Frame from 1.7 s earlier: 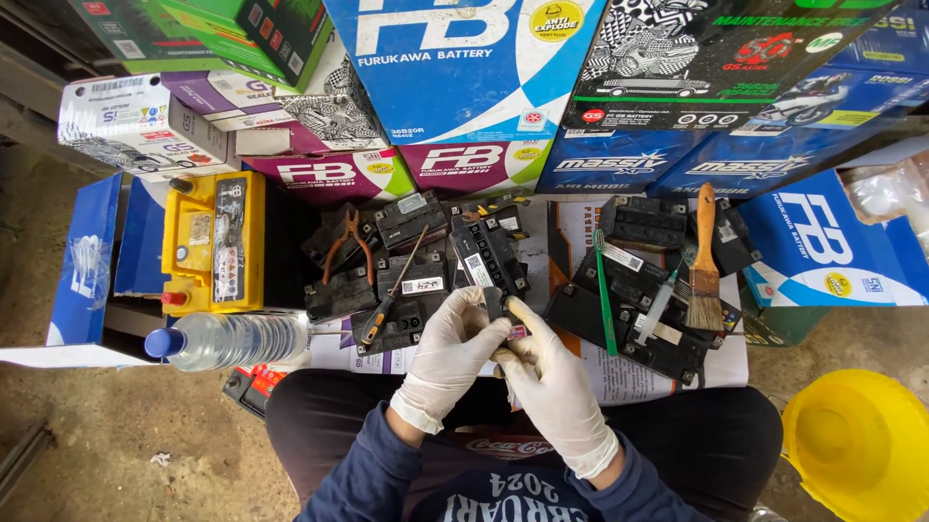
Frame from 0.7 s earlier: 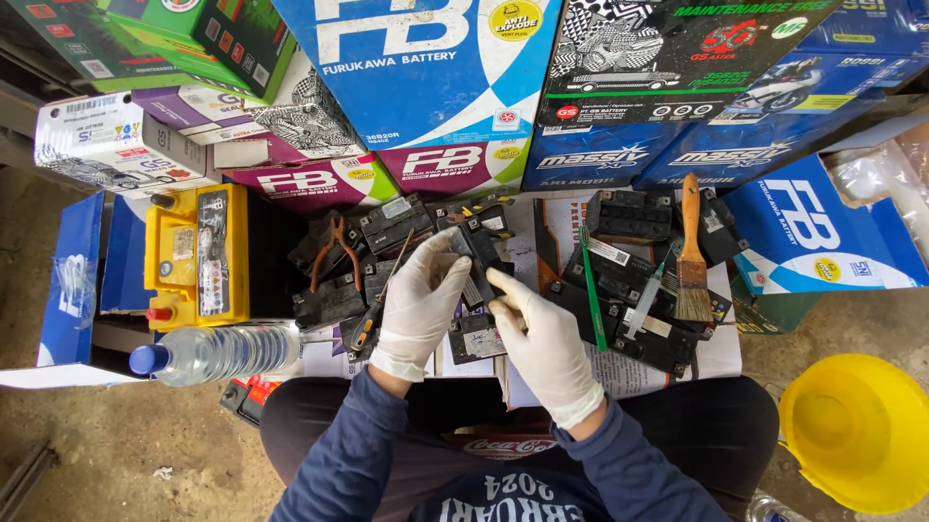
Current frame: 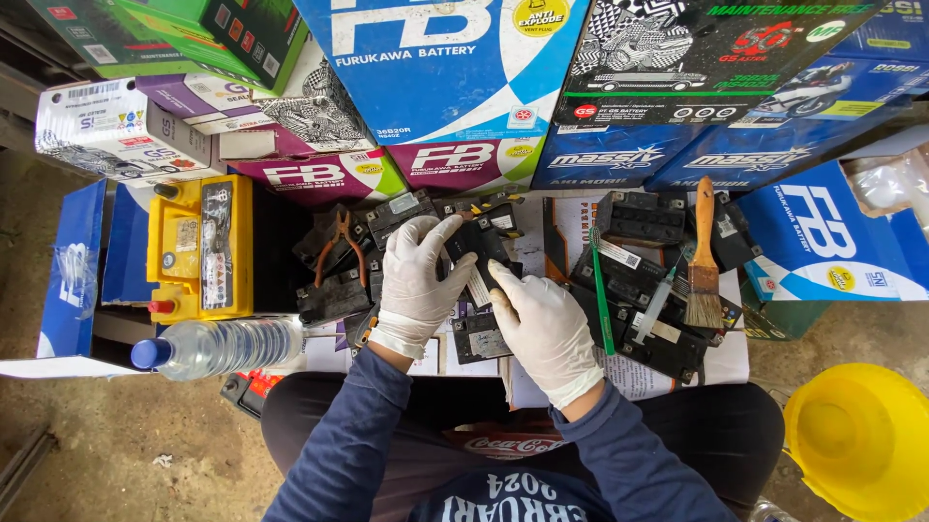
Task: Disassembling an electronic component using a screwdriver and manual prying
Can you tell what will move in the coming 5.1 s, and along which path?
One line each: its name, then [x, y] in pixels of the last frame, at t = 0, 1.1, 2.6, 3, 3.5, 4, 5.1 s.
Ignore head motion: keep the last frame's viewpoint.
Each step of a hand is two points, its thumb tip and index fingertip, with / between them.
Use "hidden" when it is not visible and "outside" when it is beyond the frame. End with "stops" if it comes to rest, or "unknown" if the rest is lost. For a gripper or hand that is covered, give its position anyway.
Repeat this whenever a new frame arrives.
left hand: [474, 260]/[460, 217] [479, 259]/[467, 215] [477, 225]/[484, 214] [476, 222]/[483, 212] [470, 227]/[468, 200] [460, 275]/[444, 223] [485, 262]/[473, 216]
right hand: [494, 293]/[488, 263] [495, 300]/[519, 243] [492, 287]/[522, 242] [483, 292]/[514, 251] [481, 309]/[509, 256] [484, 318]/[512, 258] [484, 289]/[506, 237]

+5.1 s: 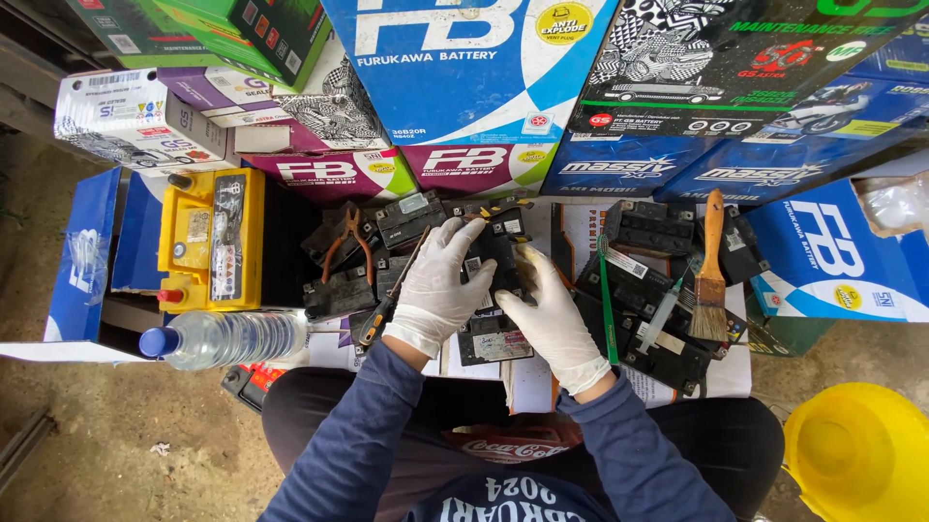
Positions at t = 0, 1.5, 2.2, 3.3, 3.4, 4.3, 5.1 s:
black plastic battery cover strip: [493, 261] [501, 261] [504, 264] [497, 256] [496, 256] [469, 265] [516, 335]
left hand: [496, 264]/[486, 218] [488, 226]/[489, 217] [485, 282]/[494, 250] [490, 290]/[482, 201] [488, 289]/[480, 199] [441, 254]/[429, 218] [479, 332]/[479, 301]
right hand: [494, 291]/[518, 240] [501, 288]/[523, 244] [502, 290]/[523, 243] [499, 286]/[524, 237] [499, 285]/[524, 236] [522, 321]/[531, 283] [540, 341]/[529, 322]

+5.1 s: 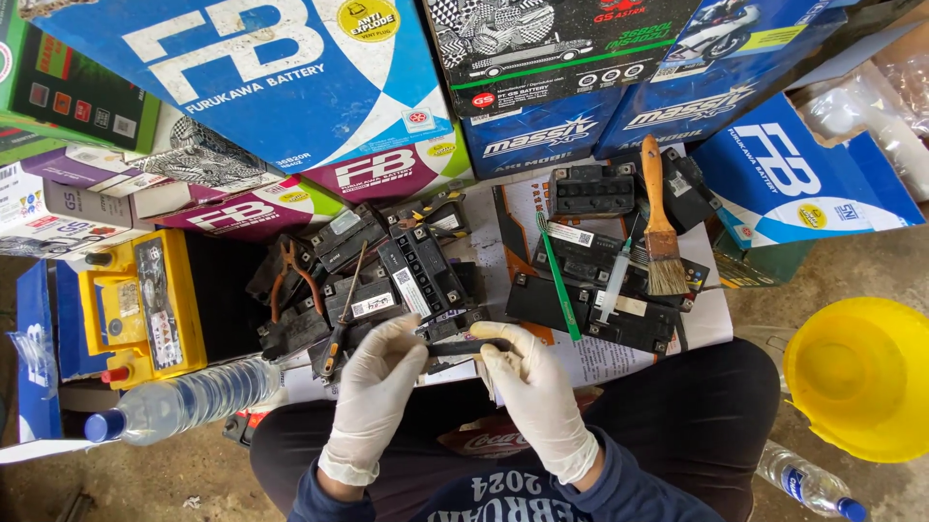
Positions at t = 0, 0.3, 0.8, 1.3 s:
black plastic battery cover strip: [462, 347] [470, 338] [448, 303] [459, 318]
left hand: [424, 352]/[419, 320] [452, 366]/[460, 342] [441, 344]/[436, 320] [454, 355]/[460, 338]
right hand: [485, 349]/[471, 331] [472, 342]/[470, 303] [454, 347]/[457, 314] [465, 336]/[464, 301]

